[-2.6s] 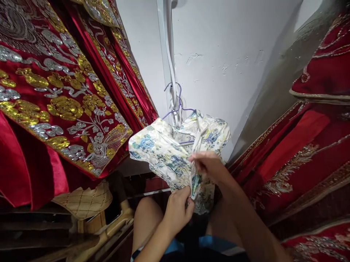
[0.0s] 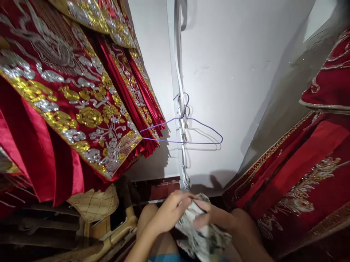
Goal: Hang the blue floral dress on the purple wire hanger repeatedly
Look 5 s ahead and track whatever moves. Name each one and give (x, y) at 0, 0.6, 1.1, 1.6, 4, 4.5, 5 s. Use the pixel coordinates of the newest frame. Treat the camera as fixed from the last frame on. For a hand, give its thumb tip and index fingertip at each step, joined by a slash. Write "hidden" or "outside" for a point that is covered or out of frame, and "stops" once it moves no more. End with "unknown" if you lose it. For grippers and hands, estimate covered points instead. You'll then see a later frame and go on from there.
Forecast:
blue floral dress: (201, 229) (176, 188) (188, 170) (198, 172) hidden hidden (175, 174)
purple wire hanger: (183, 127) (183, 127) (195, 125) (195, 122) hidden hidden (185, 126)
left hand: (191, 198)/(197, 201) (152, 182)/(148, 187) (158, 155)/(155, 158) (164, 138)/(170, 133) unknown
right hand: (193, 222)/(189, 218) (206, 152)/(195, 138) (226, 145)/(221, 146) (230, 136)/(237, 113) (213, 224)/(200, 216) (213, 213)/(200, 209) (200, 179)/(197, 186)

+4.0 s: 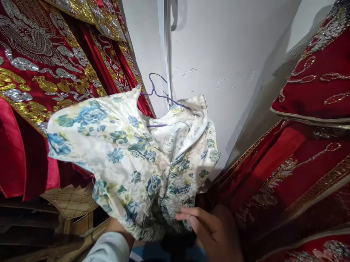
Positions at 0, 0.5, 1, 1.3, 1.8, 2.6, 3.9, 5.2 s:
blue floral dress: hidden hidden (160, 172) (157, 171) (156, 169) (160, 169) (170, 166) (165, 197)
right hand: (189, 218)/(179, 212) (190, 208)/(179, 205) (183, 177)/(181, 184) (180, 178)/(177, 178) (178, 176)/(177, 183) (178, 187)/(182, 198) (173, 143)/(177, 148) unknown

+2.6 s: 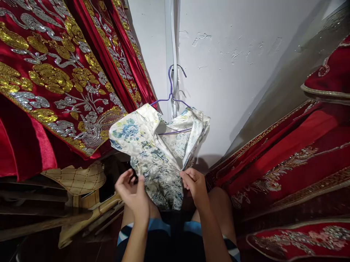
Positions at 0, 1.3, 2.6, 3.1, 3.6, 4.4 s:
blue floral dress: (161, 153) (172, 150) (167, 181) (194, 198) (182, 181) (167, 166)
left hand: (146, 174)/(134, 170) (164, 104)/(164, 108) (199, 180)/(204, 184) (172, 224)/(171, 220) (163, 194)/(161, 197) (128, 163)/(131, 159)
right hand: (180, 171)/(184, 181) (177, 127)/(180, 132) unknown

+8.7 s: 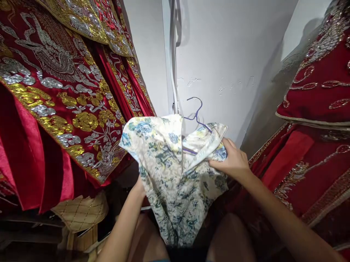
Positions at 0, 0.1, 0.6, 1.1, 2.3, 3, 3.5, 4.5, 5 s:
purple wire hanger: (196, 125) (190, 121) (183, 130) stops
left hand: (158, 157)/(163, 164) (150, 165)/(158, 168) (181, 206)/(176, 190) (191, 212)/(186, 197) (195, 212)/(190, 197) (197, 211)/(192, 197) (193, 210)/(187, 196) (188, 202)/(182, 189) (183, 201)/(176, 189)
right hand: (210, 158)/(215, 137) (206, 152)/(210, 130) (203, 187)/(199, 188) (188, 199)/(196, 210) (196, 194)/(196, 198) (198, 195)/(198, 200) (197, 199)/(201, 208) (190, 163)/(193, 168) (188, 135)/(190, 135)

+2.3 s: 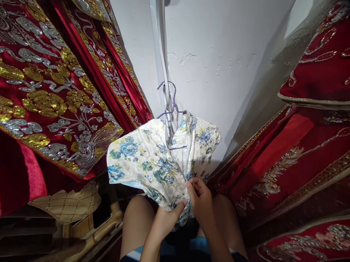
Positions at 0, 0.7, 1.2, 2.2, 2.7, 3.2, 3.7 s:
blue floral dress: (167, 160) (167, 159) (167, 160) (167, 158) (166, 158) (167, 161) (180, 156)
left hand: (187, 200)/(182, 185) (189, 199)/(184, 185) (185, 197)/(180, 184) (180, 190)/(174, 177) (175, 190)/(168, 178) (154, 186)/(146, 181) (179, 151)/(181, 148)
right hand: (188, 182)/(188, 186) (190, 183)/(191, 188) (189, 188)/(193, 196) (182, 152)/(185, 157) (179, 121)/(182, 122) (178, 131)/(179, 135) (189, 155)/(191, 164)

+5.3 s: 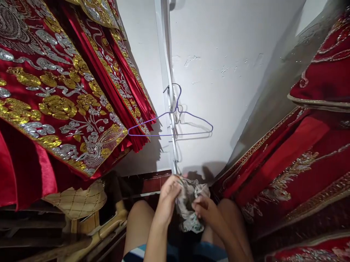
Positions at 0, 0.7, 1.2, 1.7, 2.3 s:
blue floral dress: (190, 204) (196, 237) (175, 185) (174, 173) (183, 176)
purple wire hanger: (172, 122) (172, 122) (172, 122) (182, 126) (191, 123)
left hand: (182, 184)/(183, 188) (180, 229)/(168, 243) (145, 198)/(145, 201) (133, 167)/(137, 169) (147, 145)/(148, 148)

